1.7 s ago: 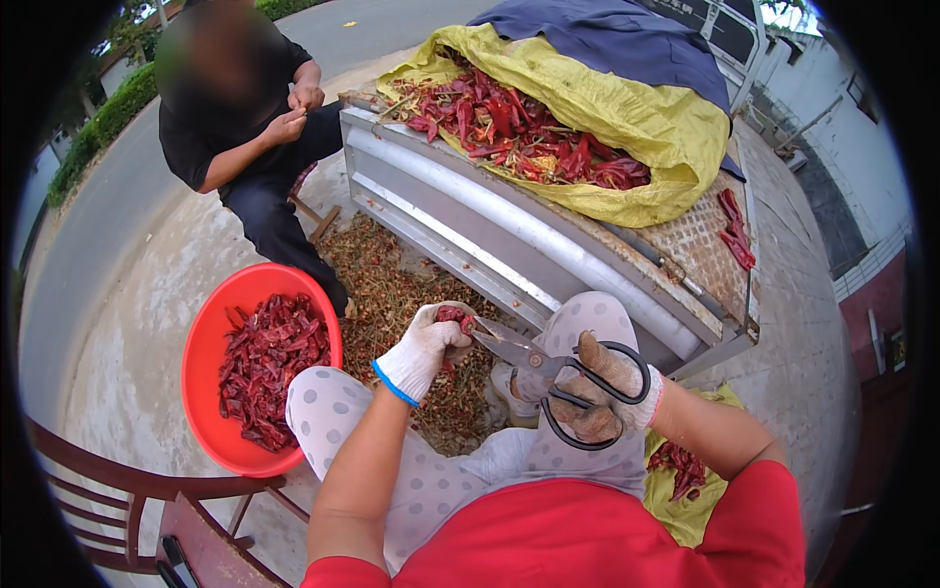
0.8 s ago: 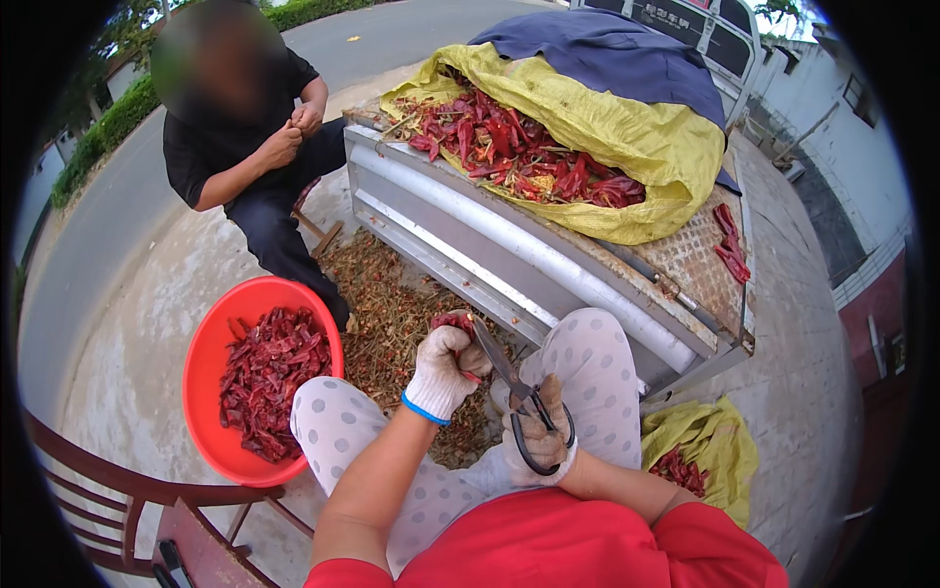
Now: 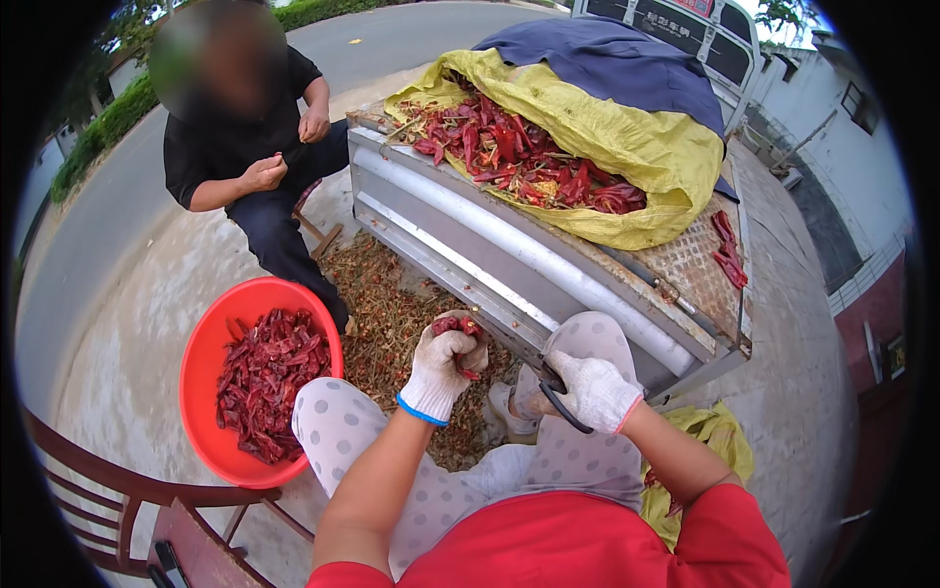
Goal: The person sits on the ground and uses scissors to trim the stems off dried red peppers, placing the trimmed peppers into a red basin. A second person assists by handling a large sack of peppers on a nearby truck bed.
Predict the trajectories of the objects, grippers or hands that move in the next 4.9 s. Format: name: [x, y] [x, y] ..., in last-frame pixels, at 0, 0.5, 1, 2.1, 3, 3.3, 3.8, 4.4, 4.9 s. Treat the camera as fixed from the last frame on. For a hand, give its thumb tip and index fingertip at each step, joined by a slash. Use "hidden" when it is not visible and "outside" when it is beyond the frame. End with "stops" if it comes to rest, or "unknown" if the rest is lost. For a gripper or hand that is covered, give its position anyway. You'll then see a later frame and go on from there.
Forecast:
black-handled scissors: [546, 382] [702, 293] [709, 290] stops
bunch of dried red peppers: [457, 332] [467, 331] [461, 335] [479, 345] [482, 340] [485, 343] [463, 341] [454, 336] [470, 340]
left hand: [461, 343]/[469, 328] [472, 339]/[476, 319] [484, 350]/[480, 327] [494, 363]/[493, 316] [499, 348]/[493, 335] [495, 350]/[490, 335] [479, 351]/[477, 327] [478, 353]/[476, 322] [498, 359]/[485, 327]
right hand: [540, 396]/[557, 381] [707, 309]/[718, 302] [593, 206]/[578, 186] [491, 331]/[474, 322] [496, 306]/[484, 307] [494, 303]/[483, 302] [538, 252]/[527, 241] [599, 186]/[605, 173] [510, 337]/[494, 320]

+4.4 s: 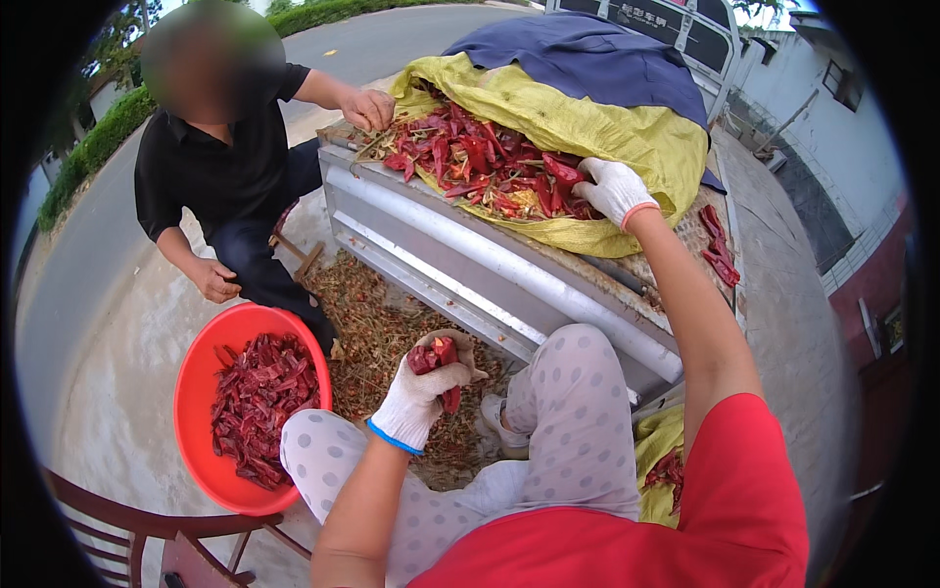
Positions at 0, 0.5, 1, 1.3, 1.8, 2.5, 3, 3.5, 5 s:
bunch of dried red peppers: [435, 362] [452, 364] [451, 359] [456, 358] [441, 355] [485, 382] [688, 476] hidden hidden
left hand: [460, 378]/[457, 346] [482, 382]/[467, 349] [485, 375]/[469, 337] [481, 370]/[466, 342] [465, 364]/[452, 338] [480, 409]/[490, 357] [487, 371]/[497, 342] [452, 356]/[461, 343] [444, 346]/[444, 335]
right hand: [578, 191]/[585, 176] [491, 361]/[473, 345] [476, 360]/[472, 343] [478, 334]/[471, 340] [492, 329]/[493, 319] [496, 409]/[511, 343] [694, 427]/[705, 407] [570, 196]/[554, 187] [567, 171]/[571, 180]

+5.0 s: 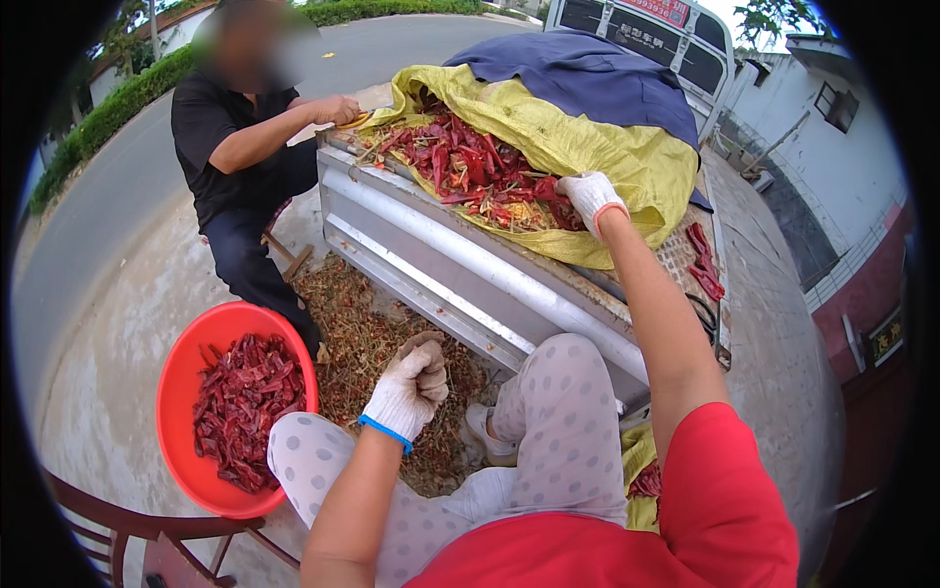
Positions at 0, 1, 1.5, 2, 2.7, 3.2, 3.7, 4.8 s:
bunch of dried red peppers: [552, 191] [429, 385] [431, 394] [413, 410] [362, 395] [377, 392] [364, 395] [346, 386]
left hand: [436, 351]/[436, 341] [426, 366]/[431, 348] [428, 385]/[433, 360] [419, 382]/[420, 361] [372, 380]/[375, 381] [386, 388]/[380, 393] [373, 385]/[376, 378] [348, 367]/[349, 359]
right hand: [561, 185]/[565, 194] [438, 342]/[431, 341] [432, 371]/[422, 363] [409, 362]/[403, 359] [360, 345]/[359, 355] [378, 355]/[373, 366] [414, 335]/[422, 334] [393, 366]/[395, 369]

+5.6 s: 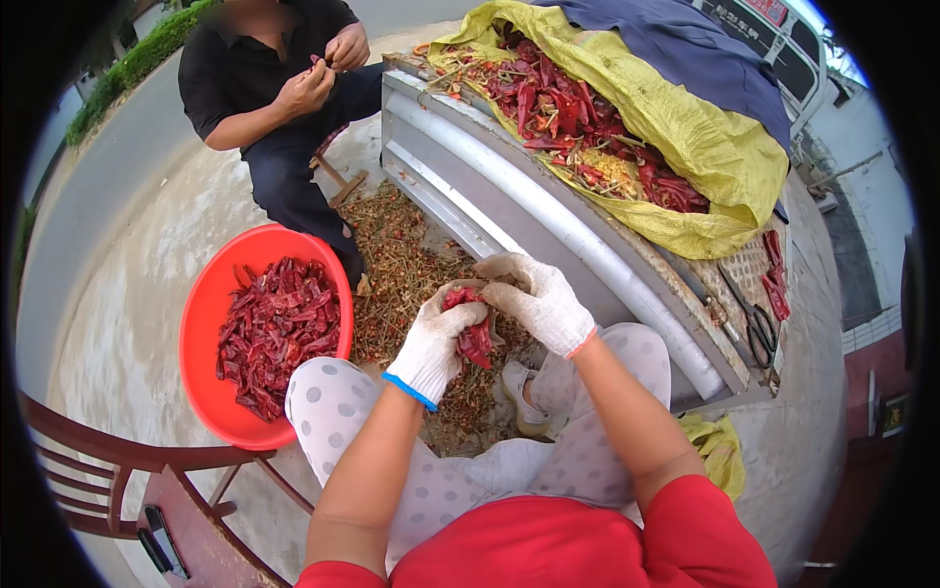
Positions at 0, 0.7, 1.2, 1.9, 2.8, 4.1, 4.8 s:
black-handled scissors: [750, 316] [750, 316] [750, 316] [750, 316] [750, 316] [672, 390] [584, 406]
bunch of dried red peppers: [468, 323] [483, 340] [458, 323] [466, 324] [474, 304] [486, 318] [487, 326]
left hand: [478, 308]/[478, 285] [490, 336]/[498, 317] [467, 313]/[465, 291] [476, 304]/[476, 298] [497, 330]/[490, 289] [497, 341]/[500, 302] [492, 343]/[503, 319]
right hand: [487, 290]/[480, 280] [508, 281]/[495, 290] [626, 175]/[637, 175] [669, 164]/[668, 160] [504, 322]/[493, 298] [674, 423]/[668, 410] [631, 386]/[575, 428]

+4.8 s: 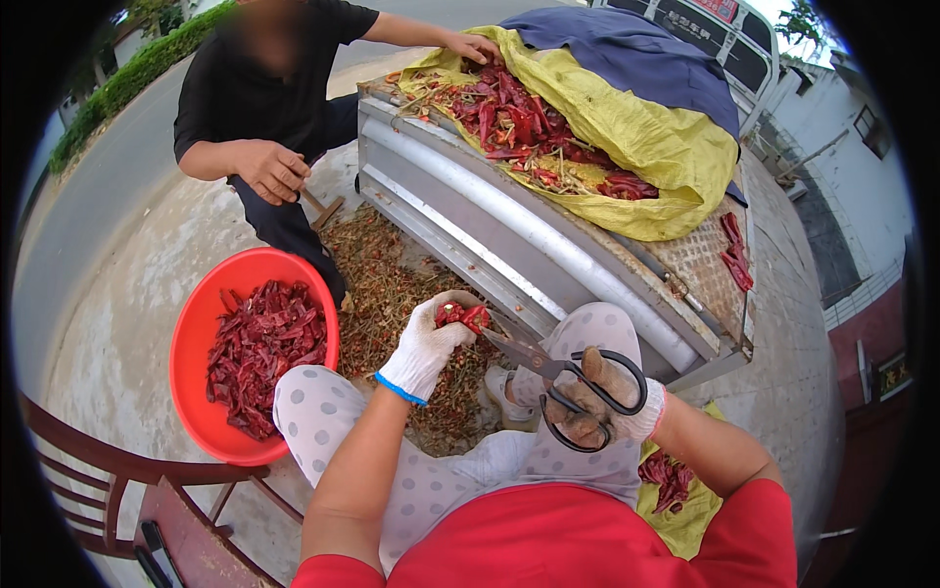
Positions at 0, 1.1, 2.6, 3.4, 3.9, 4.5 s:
black-handled scissors: [555, 370] [511, 376] [519, 340] [607, 322] [699, 284] hidden
bunch of dried red peppers: [463, 318] [455, 317] [443, 313] [449, 322] [274, 301] hidden
left hand: [468, 332]/[477, 310] [449, 325]/[465, 316] [446, 327]/[447, 298] [445, 318]/[448, 312] [252, 285]/[261, 285] [337, 272]/[356, 272]
right hand: [596, 348]/[552, 397] [554, 360]/[513, 419] [508, 358]/[531, 362] [605, 352]/[626, 336] [715, 298]/[722, 285] [617, 190]/[610, 176]

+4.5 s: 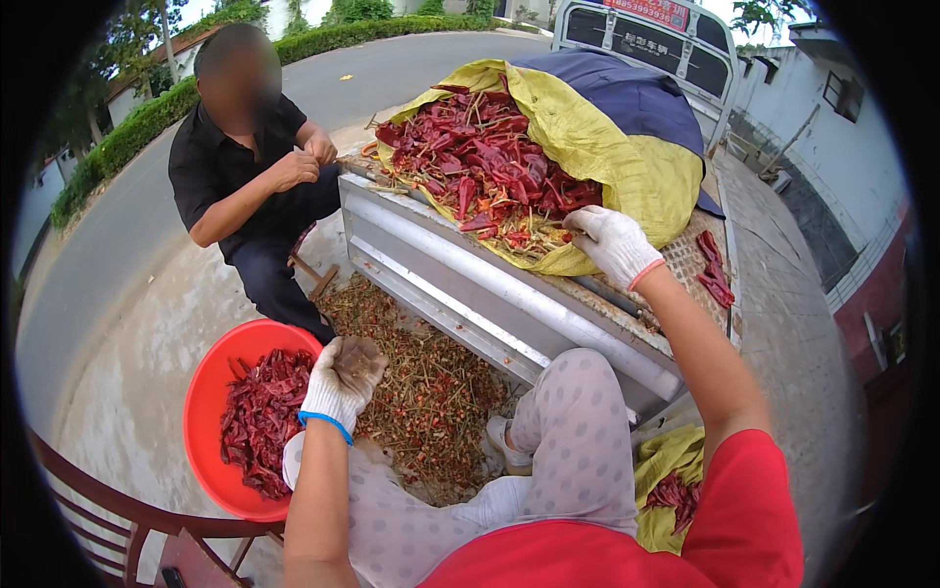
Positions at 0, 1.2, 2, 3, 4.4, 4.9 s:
slender dried red pepper: hidden hidden hidden [477, 359] [437, 367] [437, 371]
left hand: [333, 343]/[350, 342] [463, 414]/[451, 398] [463, 417]/[455, 397] [465, 385]/[460, 348] [455, 377]/[453, 369] [461, 381]/[458, 375]
right hand: [582, 238]/[575, 225] [387, 298]/[386, 262] [557, 212]/[542, 207] [482, 339]/[478, 337] [498, 311]/[499, 298] [583, 203]/[587, 199]

